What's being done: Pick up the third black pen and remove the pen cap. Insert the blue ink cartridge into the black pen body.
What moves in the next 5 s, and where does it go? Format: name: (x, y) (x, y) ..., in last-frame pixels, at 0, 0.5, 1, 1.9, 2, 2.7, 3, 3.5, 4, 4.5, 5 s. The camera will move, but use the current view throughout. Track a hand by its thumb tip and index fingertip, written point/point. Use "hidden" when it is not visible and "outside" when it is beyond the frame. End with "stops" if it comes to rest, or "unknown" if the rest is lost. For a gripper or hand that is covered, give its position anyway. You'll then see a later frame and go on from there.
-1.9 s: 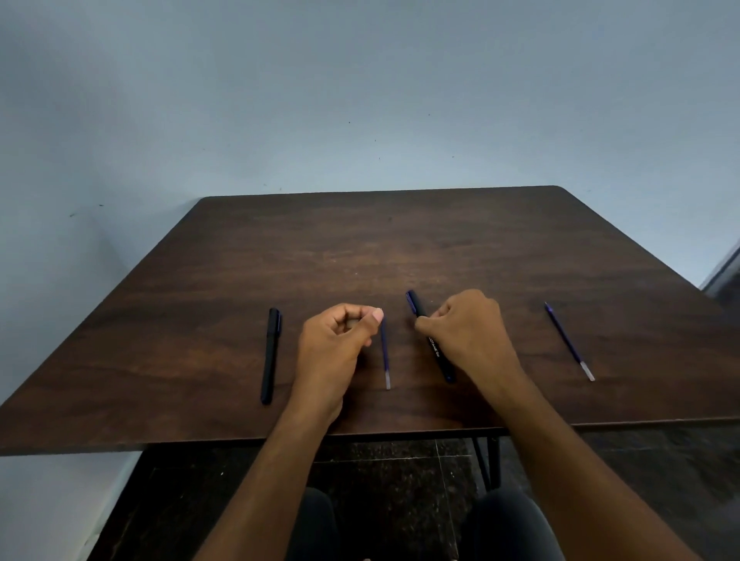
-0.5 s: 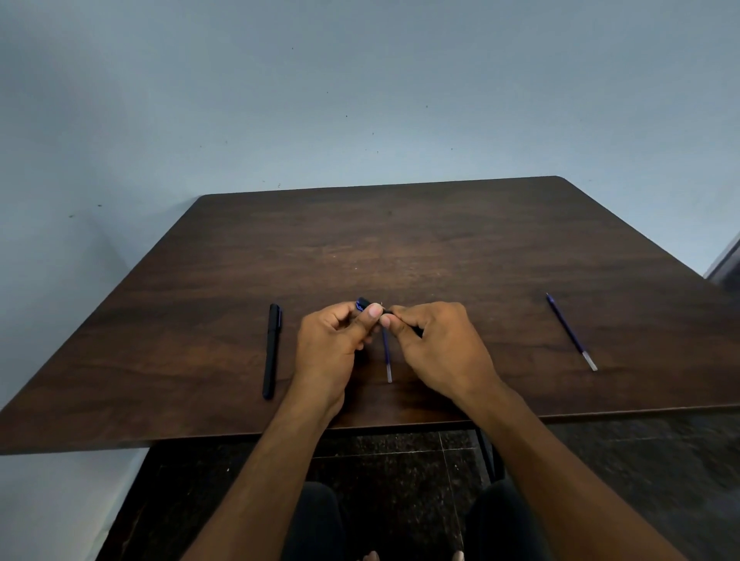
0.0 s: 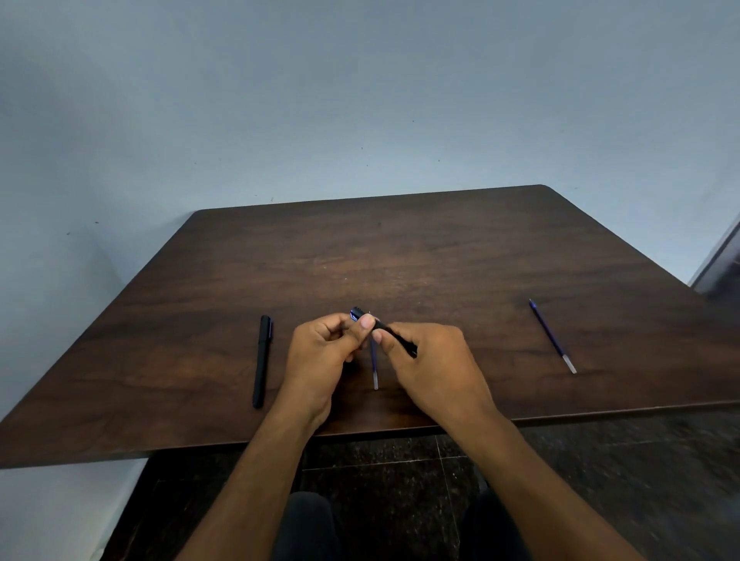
black pen body: (401, 340) (463, 364) (471, 366) (444, 345) (445, 346) (456, 350) (458, 347) (454, 352) stops
black pen cap: (358, 315) (413, 321) (431, 323) (431, 312) stops
black and blue pen tip section: hidden (438, 318) (448, 313) (435, 291) (432, 292) (428, 299) (428, 302) (417, 297) (420, 301) (418, 302) (404, 301)
left hand: (370, 317)/(371, 342) (396, 293)/(384, 325) (423, 297)/(396, 318) (438, 288)/(444, 289) (437, 291)/(440, 291) (428, 286)/(437, 284) (436, 274)/(429, 299) (425, 301)/(423, 302) (418, 299)/(428, 288) (419, 297)/(425, 283) (417, 291)/(408, 307)
right hand: (377, 331)/(389, 358) (450, 341)/(439, 350) (457, 338)/(446, 335) (442, 315)/(423, 329) (441, 317)/(423, 331) (436, 324)/(426, 331) (434, 325)/(427, 331) (432, 332)/(424, 338) (435, 331)/(425, 335) (433, 333)/(425, 335) (432, 337)/(423, 335)

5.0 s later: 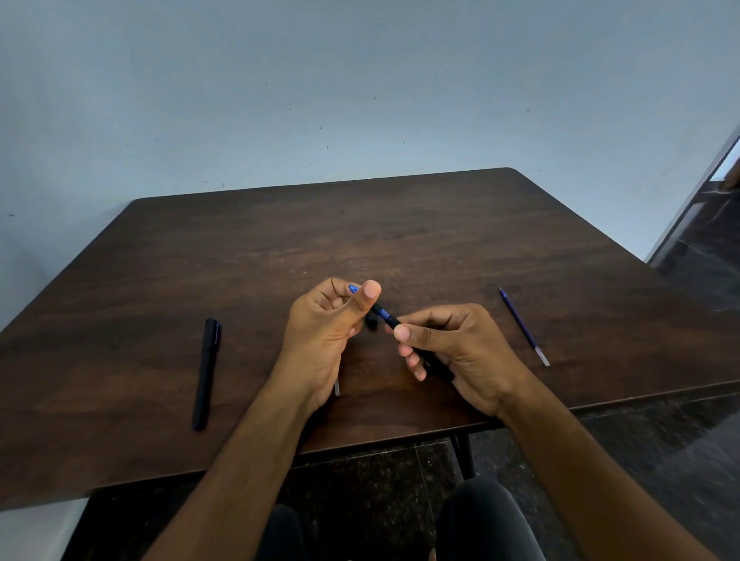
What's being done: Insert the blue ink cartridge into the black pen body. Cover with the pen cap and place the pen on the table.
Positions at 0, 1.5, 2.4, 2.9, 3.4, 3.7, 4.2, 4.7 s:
black pen body: (423, 353) (439, 341) (403, 324) (357, 318) (361, 315) (368, 319) (383, 332) (414, 309)
black and blue pen tip section: (365, 297) (374, 353) (371, 351) stops
blue ink cartridge: hidden (398, 285) (446, 285) (426, 300) (462, 283) (526, 269) (542, 328) (537, 329)
left hand: (379, 285)/(371, 303) (401, 335)/(367, 318) (413, 336)/(400, 306) (349, 325)/(350, 309) (352, 322)/(356, 308) (356, 328)/(362, 312) (378, 340)/(377, 322) (419, 315)/(415, 304)
right hand: (398, 335)/(389, 333) (414, 310)/(404, 301) (415, 304)/(419, 299) (432, 291)/(426, 296) (480, 278)/(475, 280) (541, 251)/(534, 264) (516, 301)/(519, 307) (513, 295)/(523, 305)

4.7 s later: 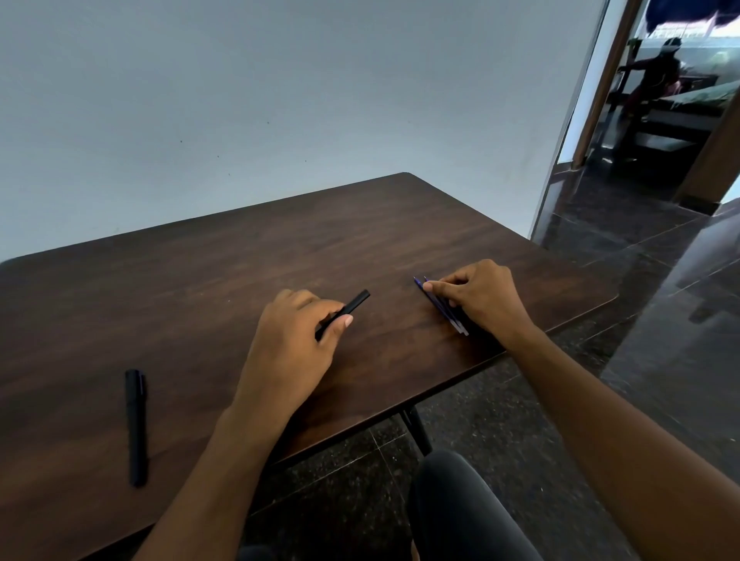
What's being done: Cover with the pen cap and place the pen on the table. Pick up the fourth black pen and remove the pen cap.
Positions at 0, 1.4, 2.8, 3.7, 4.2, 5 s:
black pen body: (341, 312) (221, 349) (233, 364) (243, 366) stops
blue ink cartridge: (271, 389) (271, 389) (260, 388) (259, 280) (260, 292) (235, 326)
left hand: (347, 316)/(342, 307) (227, 352)/(223, 342) (236, 368)/(237, 366) (243, 378)/(243, 369) stops
right hand: (425, 281)/(435, 289) (441, 282)/(445, 290) (261, 346)/(272, 337) (298, 260)/(299, 266) (293, 273)/(295, 283) (266, 318)/(273, 320)

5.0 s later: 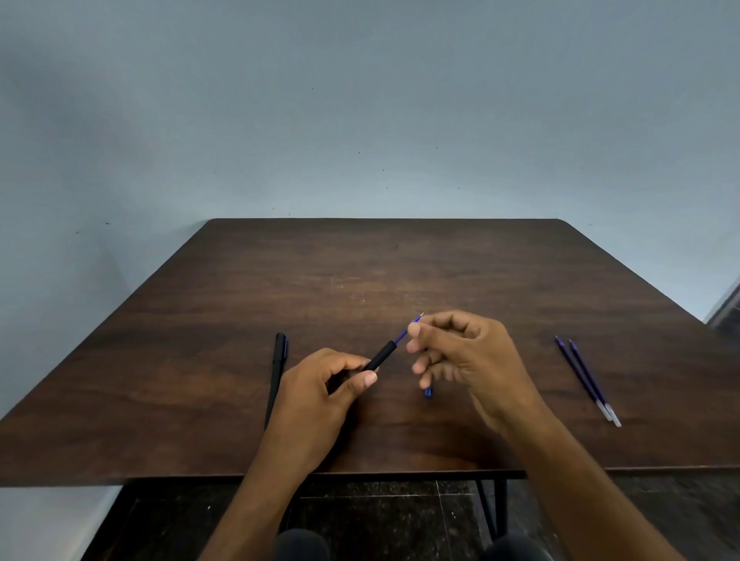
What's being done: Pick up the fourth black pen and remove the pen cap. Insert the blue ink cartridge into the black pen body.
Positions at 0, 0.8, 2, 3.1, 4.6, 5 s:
black and blue pen tip section: (428, 391) (428, 391) (450, 315) (416, 343) (420, 349) (421, 351)
left hand: (371, 374)/(373, 364) (371, 379)/(371, 367) (373, 383)/(375, 368) stops
right hand: (410, 329)/(413, 333) (433, 351)/(451, 365) (445, 317)/(439, 323) (415, 345)/(409, 349) (401, 343)/(408, 368) (405, 352)/(408, 365)

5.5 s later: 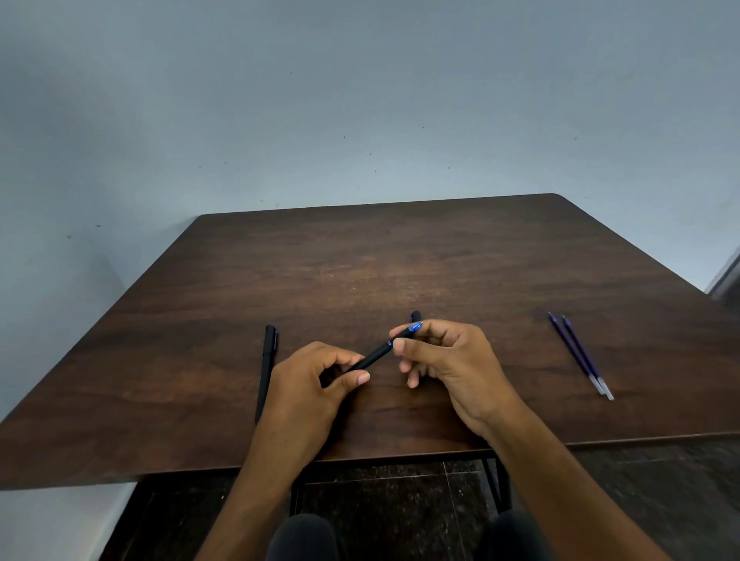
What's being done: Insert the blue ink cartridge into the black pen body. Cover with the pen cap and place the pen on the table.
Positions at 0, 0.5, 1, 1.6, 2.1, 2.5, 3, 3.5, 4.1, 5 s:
black pen body: (363, 363) (363, 363) (365, 364) (365, 363) (363, 365) (363, 364) (361, 368) (359, 350) (362, 347) (369, 356)
black and blue pen tip section: (406, 334) (406, 332) (409, 335) (408, 337) (407, 337) (407, 334) (406, 338) (391, 318) (386, 317) (400, 329)
left hand: (364, 375)/(366, 359) (364, 374)/(362, 359) (364, 375)/(366, 360) (364, 375)/(364, 359) (366, 375)/(366, 360) (363, 372)/(363, 358) (365, 380)/(359, 370) (358, 360)/(354, 358) (362, 353)/(359, 363) (368, 366)/(364, 362)
right hand: (395, 343)/(390, 337) (396, 337)/(404, 323) (395, 326)/(411, 360) (393, 333)/(403, 350) (398, 341)/(396, 336) (393, 336)/(396, 339) (397, 337)/(399, 346) (418, 314)/(419, 324) (409, 323)/(423, 320) (432, 303)/(434, 300)

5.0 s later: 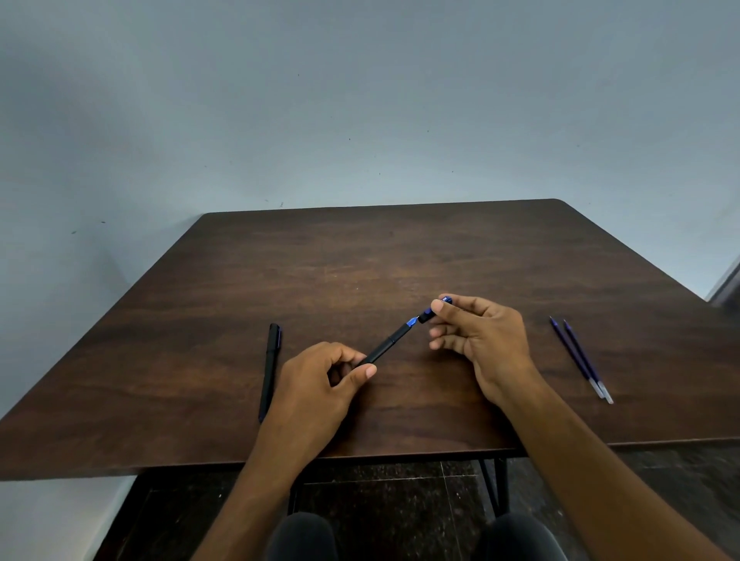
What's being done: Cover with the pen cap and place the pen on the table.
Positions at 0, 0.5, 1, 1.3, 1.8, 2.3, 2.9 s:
black pen body: (372, 356) (374, 358) (365, 355) (363, 357) (365, 355) (355, 352) (309, 385)
black pen cap: (431, 311) (423, 316) (401, 328) (398, 333) (400, 330) (386, 309) (293, 336)
left hand: (371, 366)/(367, 362) (372, 368)/(370, 363) (364, 360)/(364, 372) (358, 362)/(363, 356) (363, 361)/(366, 358) (362, 358)/(357, 346) (265, 346)/(253, 330)
right hand: (435, 305)/(437, 302) (430, 305)/(429, 306) (412, 315)/(408, 319) (411, 318)/(403, 324) (407, 318)/(400, 326) (368, 329)/(370, 333) (295, 345)/(307, 352)

